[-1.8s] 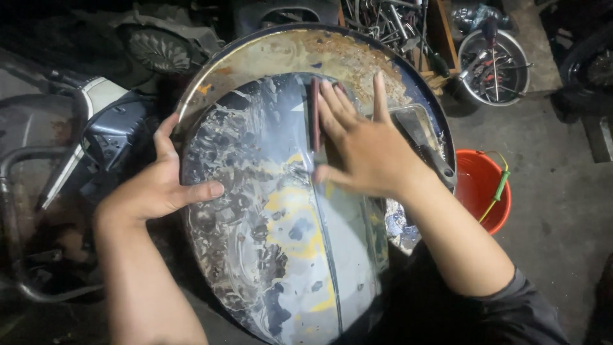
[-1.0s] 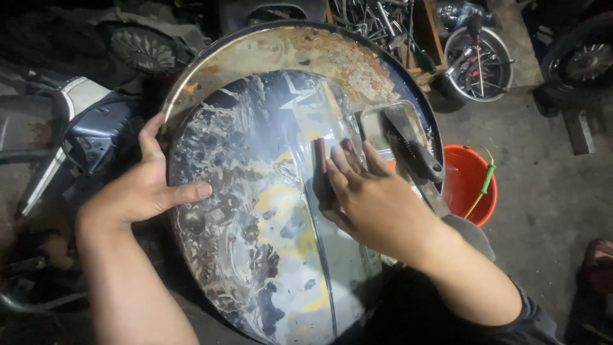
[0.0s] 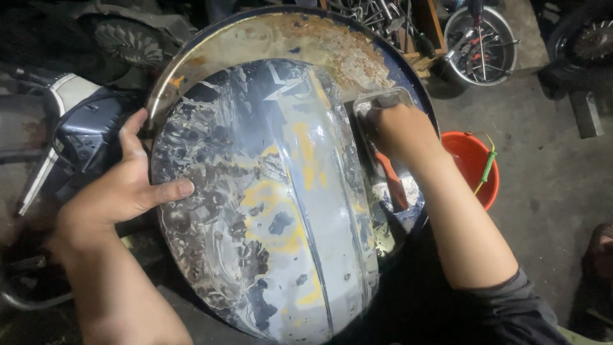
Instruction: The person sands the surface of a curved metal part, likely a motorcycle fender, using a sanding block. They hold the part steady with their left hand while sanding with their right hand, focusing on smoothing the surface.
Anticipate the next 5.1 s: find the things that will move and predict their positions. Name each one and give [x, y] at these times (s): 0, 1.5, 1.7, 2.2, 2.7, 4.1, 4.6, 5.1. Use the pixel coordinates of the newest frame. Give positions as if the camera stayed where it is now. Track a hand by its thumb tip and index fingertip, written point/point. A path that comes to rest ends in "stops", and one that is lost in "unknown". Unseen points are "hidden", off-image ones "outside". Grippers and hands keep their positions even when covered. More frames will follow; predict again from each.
dark red sandpaper block: [381, 113] [379, 96] [379, 93] [377, 89] [312, 111] [269, 60] [292, 112] [298, 132]
right hand: [380, 130]/[383, 133] [397, 82]/[390, 77] [382, 94]/[388, 69] [381, 95]/[392, 85] [310, 129]/[313, 127] [243, 136]/[261, 59] [274, 195]/[285, 87] [277, 230]/[281, 123]

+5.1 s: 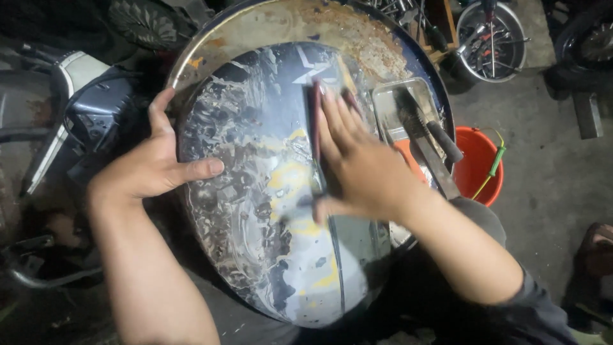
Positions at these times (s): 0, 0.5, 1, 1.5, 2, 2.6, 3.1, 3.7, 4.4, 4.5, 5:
dark red sandpaper block: [329, 117] [307, 46] [331, 117] [321, 84] [315, 56] [336, 114] [333, 111] [318, 59] [316, 50] [327, 83] [308, 50]
right hand: [305, 213]/[311, 107] [288, 125]/[293, 41] [315, 205]/[310, 107] [298, 170]/[301, 74] [280, 138]/[301, 45] [309, 200]/[318, 99] [295, 201]/[316, 97] [284, 138]/[303, 52] [281, 122]/[301, 42] [289, 165]/[311, 70] [276, 127]/[293, 43]

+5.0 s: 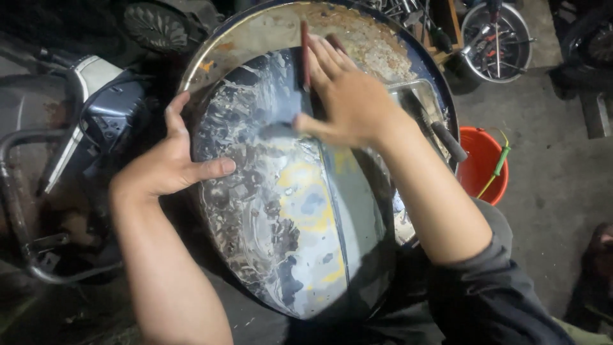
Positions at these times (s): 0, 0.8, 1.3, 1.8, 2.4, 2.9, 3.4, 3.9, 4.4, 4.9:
dark red sandpaper block: [317, 55] [316, 53] [345, 136] [329, 77] [321, 53] [349, 134] [332, 114] [306, 53] [348, 152] [311, 54]
right hand: [286, 128]/[302, 48] [288, 124]/[301, 49] [313, 217]/[327, 120] [288, 161]/[312, 66] [293, 116]/[308, 45] [321, 209]/[330, 120] [298, 195]/[314, 97] [279, 122]/[294, 48] [322, 240]/[333, 137] [288, 121]/[297, 50]

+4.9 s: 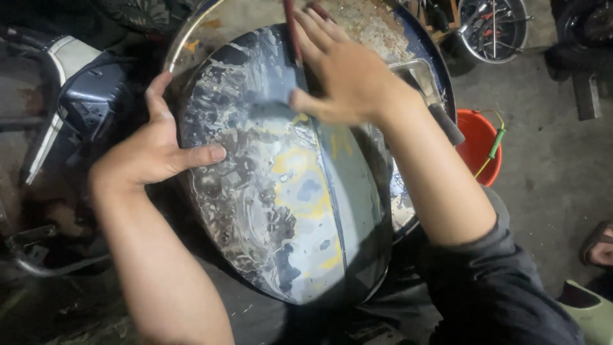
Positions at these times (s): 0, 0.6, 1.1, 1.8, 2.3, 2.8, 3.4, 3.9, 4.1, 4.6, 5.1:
dark red sandpaper block: [305, 29] [302, 26] [317, 51] [328, 76] [337, 104] [300, 23] [328, 49] [348, 102] [336, 44] [355, 114] [340, 82]
right hand: [282, 103]/[289, 26] [272, 84]/[295, 13] [284, 117]/[303, 38] [301, 142]/[315, 59] [302, 179]/[321, 79] [279, 77]/[289, 5] [301, 106]/[314, 32] [316, 162]/[332, 75] [311, 98]/[321, 26] [324, 185]/[342, 91] [303, 154]/[323, 58]

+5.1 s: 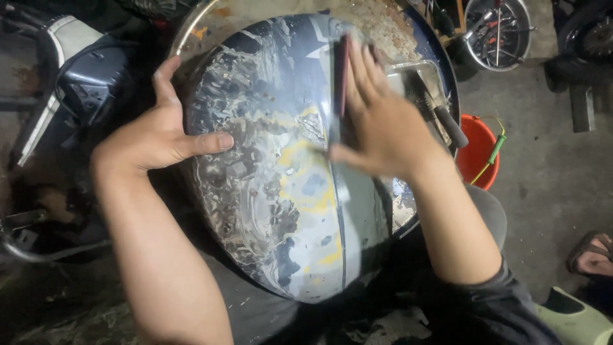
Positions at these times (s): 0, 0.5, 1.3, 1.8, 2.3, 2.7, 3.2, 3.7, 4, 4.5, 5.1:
dark red sandpaper block: [355, 75] [320, 27] [313, 24] [327, 64] [331, 91] [309, 35] [353, 133] [428, 83] [423, 82] [408, 94] [406, 84]
right hand: [314, 146]/[339, 49] [299, 84]/[306, 8] [281, 96]/[297, 9] [290, 131]/[310, 43] [295, 158]/[312, 68] [278, 107]/[297, 16] [343, 178]/[342, 116] [461, 81]/[435, 78] [428, 88]/[424, 81] [412, 111]/[405, 93] [405, 106]/[396, 88]

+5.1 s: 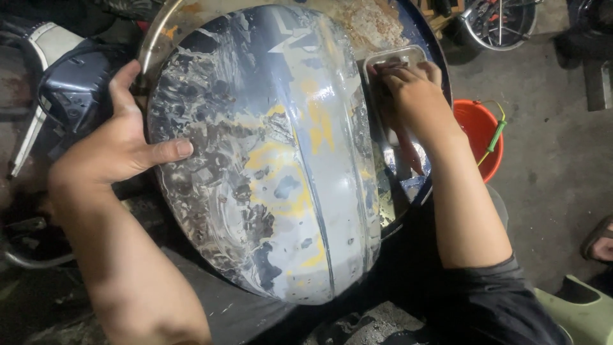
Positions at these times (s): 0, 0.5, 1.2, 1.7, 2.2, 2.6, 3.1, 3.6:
dark red sandpaper block: [389, 73] [383, 71] [404, 64] [376, 71] [367, 49] [267, 6] [306, 66] [316, 82]
right hand: [389, 96]/[379, 78] [386, 98]/[378, 52] [395, 74]/[410, 63] [384, 97]/[376, 83] [366, 76]/[371, 52] [233, 47]/outside [265, 144]/[283, 54] [268, 156]/[291, 64]

